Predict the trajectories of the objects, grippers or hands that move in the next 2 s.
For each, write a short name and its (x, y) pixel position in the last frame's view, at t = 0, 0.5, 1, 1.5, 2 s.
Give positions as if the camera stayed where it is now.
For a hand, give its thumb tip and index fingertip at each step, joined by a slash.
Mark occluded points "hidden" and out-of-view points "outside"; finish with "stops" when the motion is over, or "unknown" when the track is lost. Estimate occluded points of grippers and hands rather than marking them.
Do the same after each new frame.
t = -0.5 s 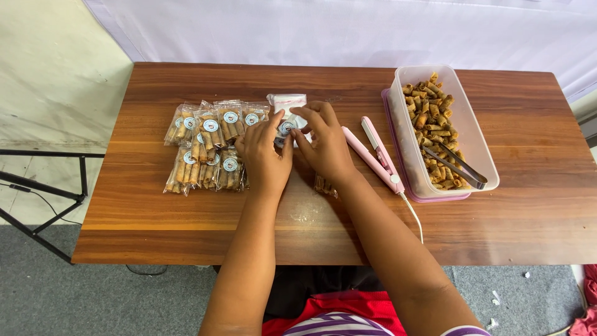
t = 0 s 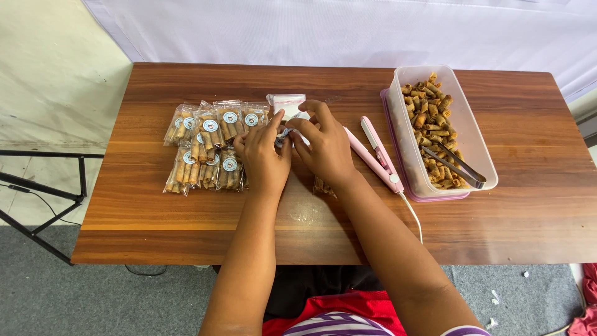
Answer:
round label sticker: (285, 131) (294, 124) (339, 105) (349, 125) (369, 110)
unlabeled clear packet of mini spring rolls: (324, 185) (324, 185) (324, 185) (335, 176) (341, 166)
left hand: (287, 140)/(281, 112) (295, 134)/(293, 123) (278, 139)/(277, 114) (319, 165)/(316, 149) (326, 158)/(320, 136)
right hand: (295, 131)/(291, 126) (300, 124)/(302, 123) (346, 126)/(350, 110) (342, 162)/(348, 131) (348, 153)/(375, 116)

